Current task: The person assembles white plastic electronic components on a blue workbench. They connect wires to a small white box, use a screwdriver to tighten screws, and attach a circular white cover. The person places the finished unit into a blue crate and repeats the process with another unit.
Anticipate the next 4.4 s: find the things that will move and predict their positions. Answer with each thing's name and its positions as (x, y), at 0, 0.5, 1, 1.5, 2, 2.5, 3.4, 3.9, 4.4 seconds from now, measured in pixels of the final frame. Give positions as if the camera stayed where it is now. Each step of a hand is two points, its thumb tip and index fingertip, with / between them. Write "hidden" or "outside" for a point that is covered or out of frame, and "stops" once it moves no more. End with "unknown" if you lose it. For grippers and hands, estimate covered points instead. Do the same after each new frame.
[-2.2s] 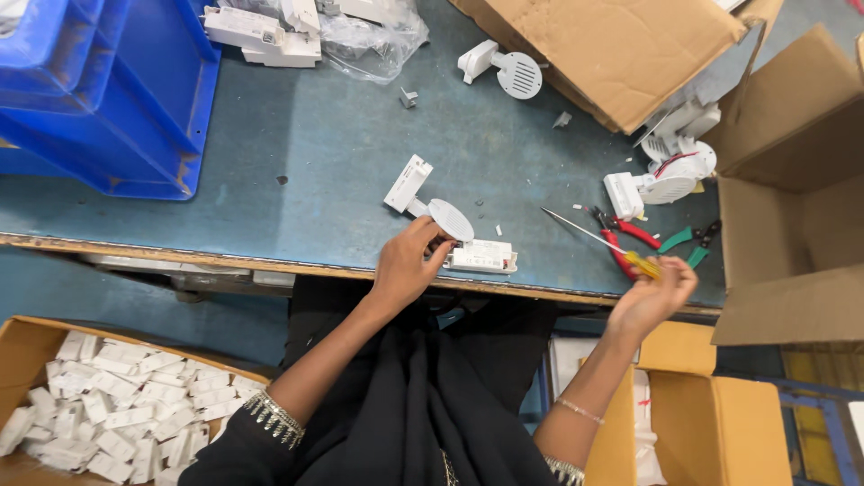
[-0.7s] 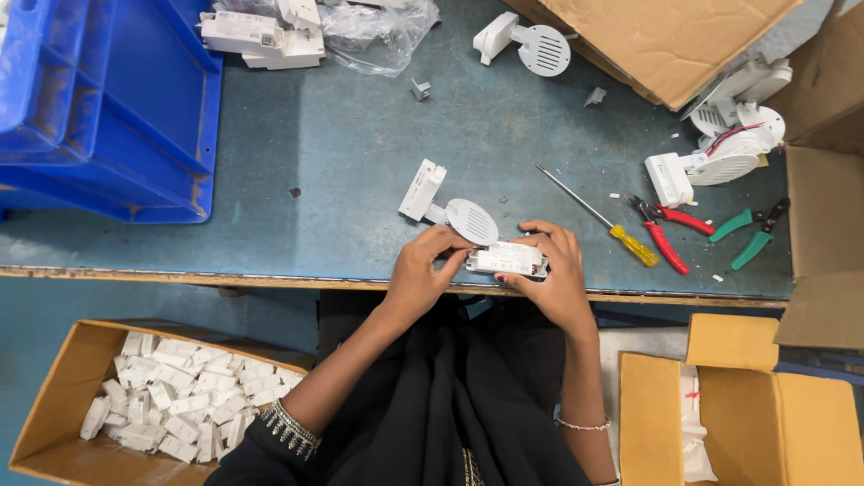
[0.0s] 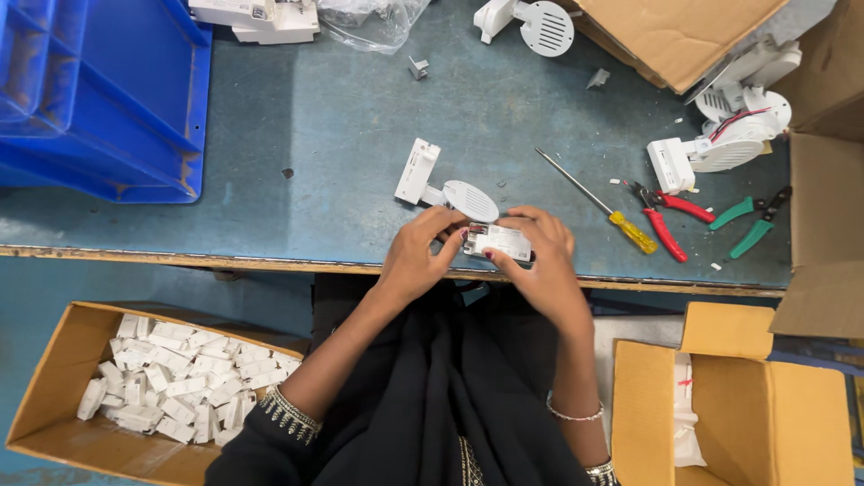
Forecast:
white fixture with round slotted cover: (445, 194) (437, 196) (434, 193) (443, 197) (443, 197) (431, 206) (428, 195) stops
small grey plastic end cap: (419, 68) (419, 68) (419, 68) (426, 60) (466, 278) (513, 244) (515, 235) stops
left hand: (463, 234)/(469, 218) (466, 236)/(477, 203) (413, 172)/(418, 154) (422, 61)/(429, 49) (459, 276)/(462, 263) (456, 254)/(467, 226) (449, 233)/(470, 204) (465, 231)/(468, 214) (468, 232)/(470, 226)
right hand: (490, 255)/(501, 226) (501, 193)/(494, 210) (499, 192)/(497, 192) (504, 195)/(504, 193) (475, 301)/(479, 271) (515, 258)/(520, 233) (520, 249)/(525, 225) stops

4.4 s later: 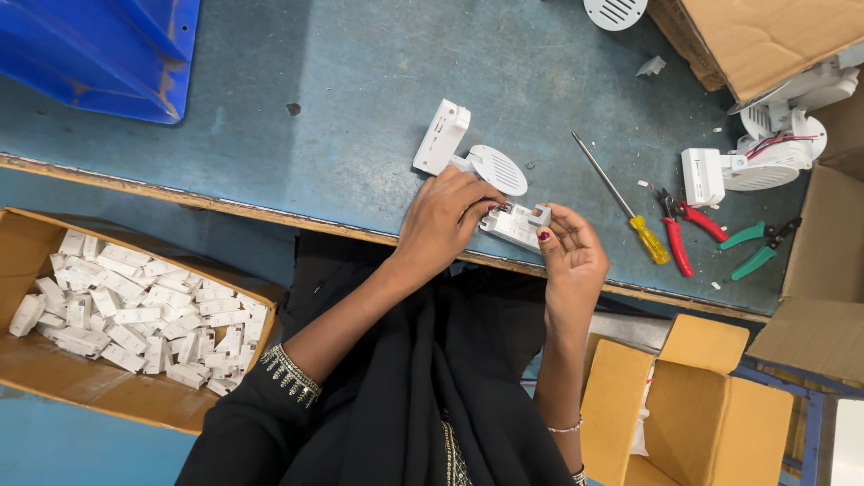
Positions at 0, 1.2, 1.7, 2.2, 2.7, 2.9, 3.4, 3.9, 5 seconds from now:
small white rectangular driver box: (514, 225) (514, 227) (511, 227) (496, 225) (489, 219) (487, 218) (501, 207) (510, 202) (515, 251)
white fixture with round slotted cover: (470, 159) (472, 159) (470, 160) (464, 159) (458, 155) (459, 154) (473, 138) (487, 137) (477, 184)
small grey plastic end cap: (541, 215) (540, 216) (515, 212) (503, 208) (497, 205) (495, 205) hidden hidden hidden
left hand: (494, 207)/(498, 201) (489, 205)/(499, 193) (481, 196)/(494, 184) (477, 195)/(493, 181) (476, 194)/(487, 184) (477, 194)/(486, 184) (484, 190)/(494, 180) (488, 191)/(496, 181) (502, 233)/(504, 208)
right hand: (541, 230)/(553, 207) (541, 231)/(552, 209) (518, 229)/(524, 203) (509, 221)/(509, 195) (507, 217)/(504, 191) (506, 217)/(504, 193) (511, 212)/(514, 195) (519, 210)/(514, 193) (498, 252)/(517, 221)

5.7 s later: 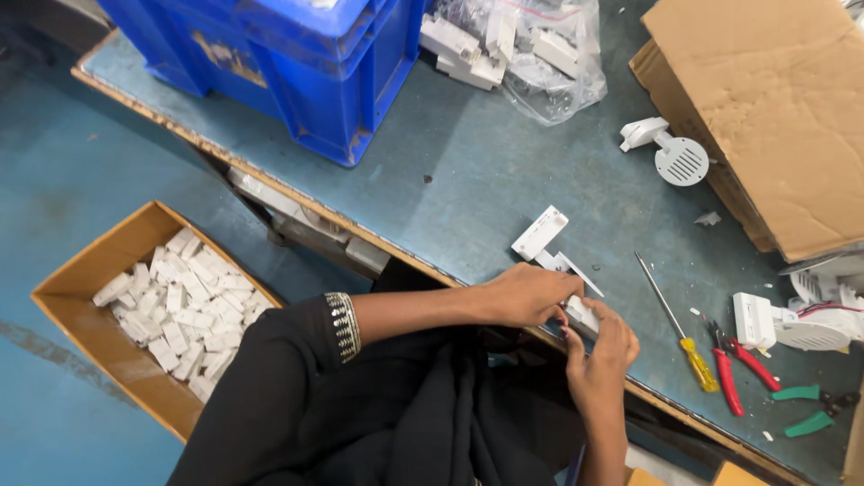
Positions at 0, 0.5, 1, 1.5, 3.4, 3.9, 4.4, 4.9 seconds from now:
small white rectangular driver box: (583, 315) (589, 308) (593, 307) (594, 308) hidden (603, 326) (586, 321) (592, 309)
white fixture with round slotted cover: (555, 257) (560, 254) (563, 255) (560, 257) (567, 250) (564, 273) (552, 264) (560, 259)
left hand: (563, 313)/(571, 297) (572, 311)/(575, 293) (578, 304)/(576, 289) (573, 304)/(577, 289) (584, 310)/(596, 293) (588, 337)/(601, 313) (565, 316)/(575, 299) (570, 306)/(584, 286)
right hand: (569, 331)/(589, 304) (575, 321)/(595, 298) (576, 310)/(597, 296) (578, 313)/(595, 297) unknown

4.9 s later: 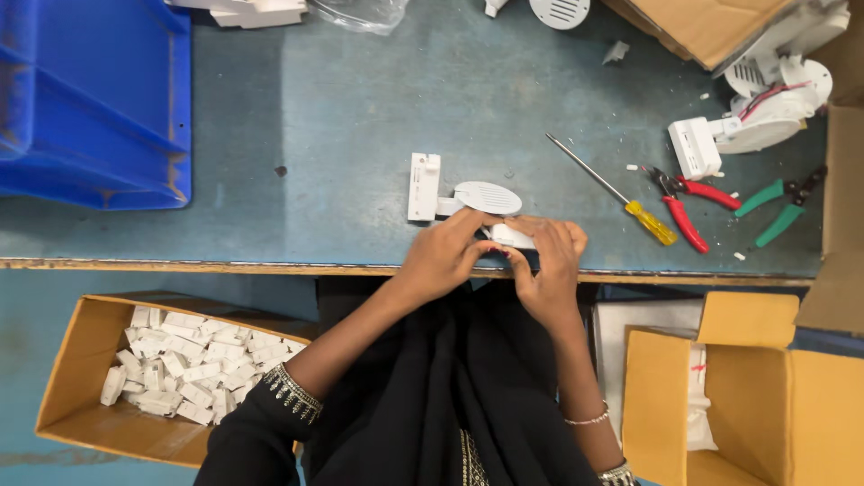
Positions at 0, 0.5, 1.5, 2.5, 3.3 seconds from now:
small white rectangular driver box: (514, 236) (516, 234) (528, 233) (536, 235) hidden
left hand: (491, 244)/(497, 215) (489, 246)/(496, 213) (500, 245)/(486, 232) (508, 244)/(503, 218) outside
right hand: (505, 245)/(511, 221) (504, 248)/(512, 221) (507, 244)/(526, 221) (526, 249)/(529, 216) (597, 212)/(611, 188)

